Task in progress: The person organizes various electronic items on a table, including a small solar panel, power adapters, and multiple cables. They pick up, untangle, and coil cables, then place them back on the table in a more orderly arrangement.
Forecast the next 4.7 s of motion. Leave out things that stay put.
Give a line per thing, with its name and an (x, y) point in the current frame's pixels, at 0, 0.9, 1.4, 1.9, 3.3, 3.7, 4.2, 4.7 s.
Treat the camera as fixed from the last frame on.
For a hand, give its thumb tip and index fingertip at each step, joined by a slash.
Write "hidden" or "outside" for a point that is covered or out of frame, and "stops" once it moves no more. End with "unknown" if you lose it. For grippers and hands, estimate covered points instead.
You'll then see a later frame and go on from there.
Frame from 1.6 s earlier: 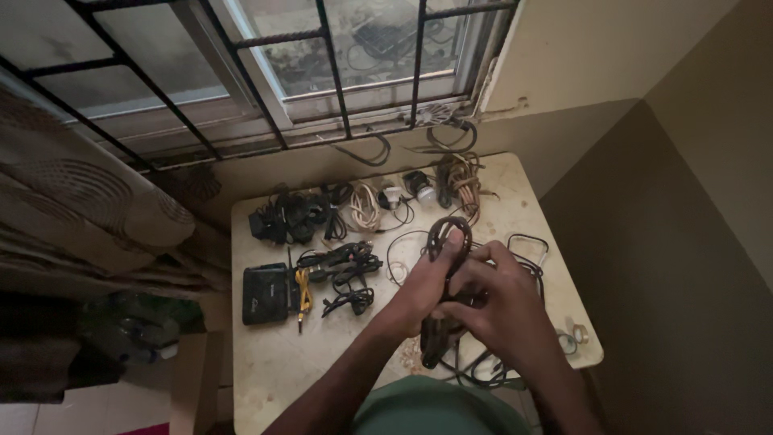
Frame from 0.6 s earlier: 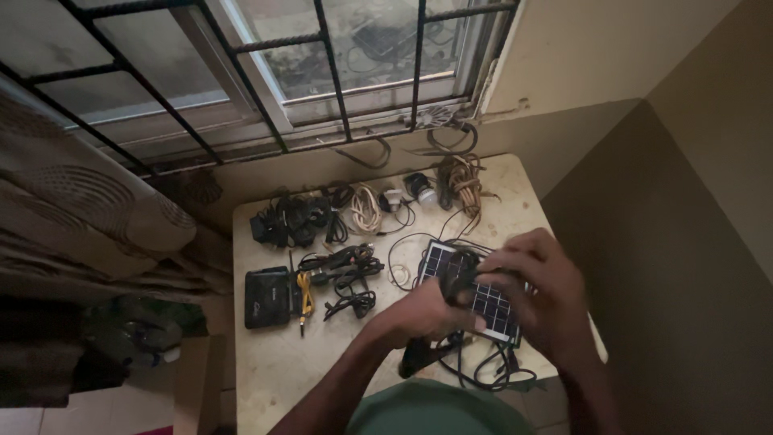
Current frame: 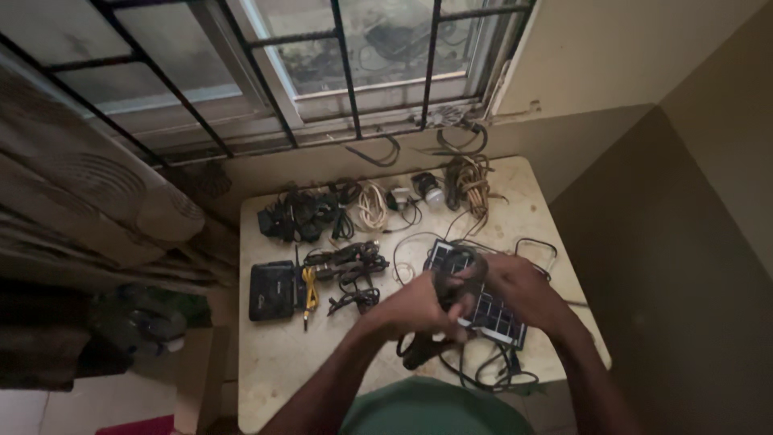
dark cable with copper clamp: (449, 300) (462, 277) (442, 252) (446, 292) (453, 260) (447, 277) (449, 278) (455, 272)
left hand: (461, 339)/(459, 314) (465, 315)/(455, 309) (451, 281)/(444, 280) (442, 310)/(429, 303) (447, 276)/(439, 248) (447, 273)/(453, 258) (444, 274)/(456, 268) (439, 274)/(454, 279)
right hand: (483, 268)/(463, 275) (492, 245)/(478, 257) (458, 281)/(448, 275) (479, 304)/(461, 294) (474, 287)/(475, 281) (503, 269)/(490, 263) (475, 273)/(473, 261) (477, 273)/(471, 266)

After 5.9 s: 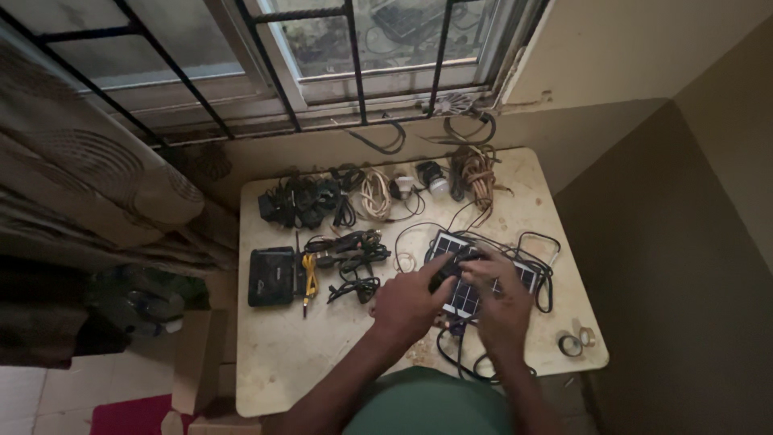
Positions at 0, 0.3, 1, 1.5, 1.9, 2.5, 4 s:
dark cable with copper clamp: (452, 268) (455, 262) (435, 292) (416, 283) (404, 280) (393, 273) (332, 337)
left hand: (452, 280)/(446, 253) (452, 271)/(446, 253) (427, 262)/(437, 277) (427, 272)/(419, 269) (413, 267)/(402, 264) (396, 295)/(393, 279) (326, 364)/(335, 348)
right hand: (471, 275)/(470, 267) (473, 274)/(473, 272) (456, 285)/(461, 296) (451, 291)/(444, 290) (439, 297)/(440, 297) (427, 302)/(421, 286) (356, 350)/(380, 334)

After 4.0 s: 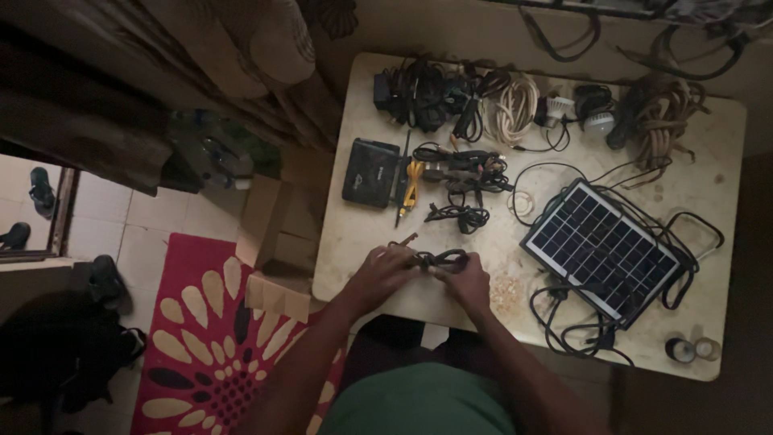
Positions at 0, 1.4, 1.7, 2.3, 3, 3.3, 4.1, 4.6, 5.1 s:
dark cable with copper clamp: (425, 259) (346, 266) (750, 417) stops
thin black wire: (606, 173) (606, 173) (606, 173) (606, 173) (560, 201) (663, 143) outside outside outside
left hand: (405, 279)/(419, 267) (338, 249)/(343, 234) (342, 258)/(354, 220) (449, 252)/(472, 213) (509, 253)/(508, 217) (515, 256)/(507, 234) (739, 210)/(749, 174) (628, 245)/(620, 216) (585, 232)/(592, 203)
right hand: (432, 272)/(458, 263) (418, 274)/(427, 242) (426, 272)/(435, 242) (486, 255)/(498, 226) (554, 217)/(554, 205) (658, 141)/(658, 118) outside (644, 263)/(669, 253) (615, 305)/(651, 276)

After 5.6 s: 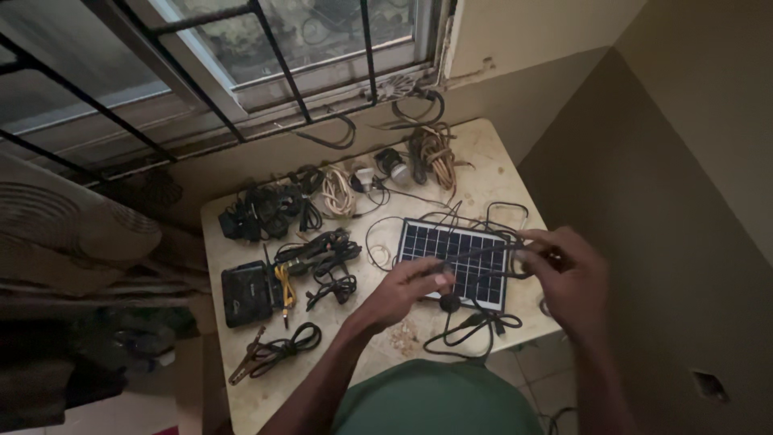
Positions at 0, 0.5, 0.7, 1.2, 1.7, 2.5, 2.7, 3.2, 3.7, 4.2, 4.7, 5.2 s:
thick black power cord: (476, 296) (464, 284) (466, 278) (445, 289) (420, 277) (435, 312) (437, 295) (402, 265) (442, 290) (446, 292) (452, 299) (461, 315)
left hand: (441, 279)/(451, 282) (410, 214)/(444, 224) (391, 207)/(423, 217) (446, 251)/(456, 254) (370, 208)/(410, 227) (447, 267)/(454, 303) (437, 250)/(469, 275) (382, 212)/(423, 220) (441, 267)/(442, 304) (454, 308)/(445, 310) (458, 289)/(437, 312) (479, 354)/(444, 360)
right hand: (518, 256)/(521, 233) (499, 254)/(500, 248) (511, 258)/(482, 263) (441, 283)/(450, 274) (451, 302)/(451, 300) (449, 319)/(472, 299) (459, 315)/(485, 280) (509, 293)/(495, 289) (541, 248)/(531, 238) (532, 227)/(544, 234) (530, 218)/(534, 231) (493, 228)/(494, 217)

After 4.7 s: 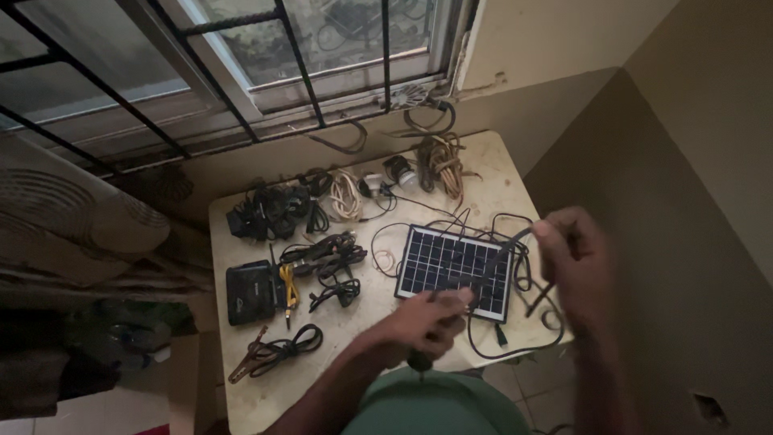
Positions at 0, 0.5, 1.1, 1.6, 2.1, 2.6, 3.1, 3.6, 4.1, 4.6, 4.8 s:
thick black power cord: (459, 304) (469, 320) (438, 297) (435, 282) (445, 273) (444, 283) (459, 292) (469, 300) (450, 278) (415, 272) (419, 273)
left hand: (467, 294)/(445, 316) (487, 358)/(451, 363) (463, 323)/(439, 320) (465, 320)/(461, 304) (455, 285)/(444, 273) (458, 296)/(447, 290) (465, 308)/(446, 307) (467, 329)/(455, 296) (466, 294)/(445, 298) (418, 235)/(444, 247) (433, 244)/(440, 262)
right hand: (539, 227)/(543, 240) (503, 234)/(505, 223) (476, 280)/(426, 262) (458, 274)/(445, 262) (475, 262)/(459, 268) (455, 274)/(457, 272) (511, 252)/(478, 237) (502, 241)/(505, 252) (511, 235)/(501, 264) (442, 292)/(448, 317) (437, 296)/(445, 314)

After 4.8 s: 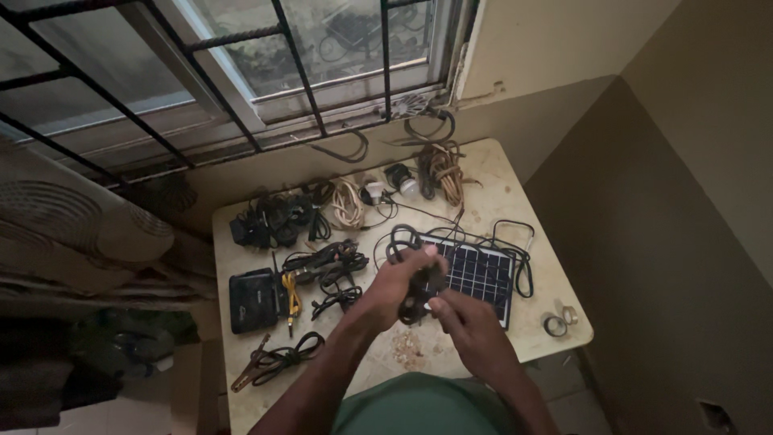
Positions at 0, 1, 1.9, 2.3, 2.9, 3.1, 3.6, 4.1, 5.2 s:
thick black power cord: (418, 278) (461, 278) (424, 275) (405, 260) (445, 306) (440, 313) (425, 287) (455, 272) (430, 258)
left hand: (431, 249)/(440, 267) (464, 302)/(463, 298) (415, 208)/(415, 237) (411, 200)/(402, 230) (437, 237)/(471, 307) (462, 298)/(467, 326) (447, 274)/(433, 305) (465, 250)/(457, 289) (417, 206)/(430, 229)
right hand: (436, 301)/(444, 319) (439, 289)/(459, 268) (464, 298)/(433, 293) (461, 333)/(460, 333) (429, 307)/(461, 276) (452, 290)/(473, 272) (505, 288)/(508, 276) (502, 271)/(499, 270) (485, 299)/(492, 292)

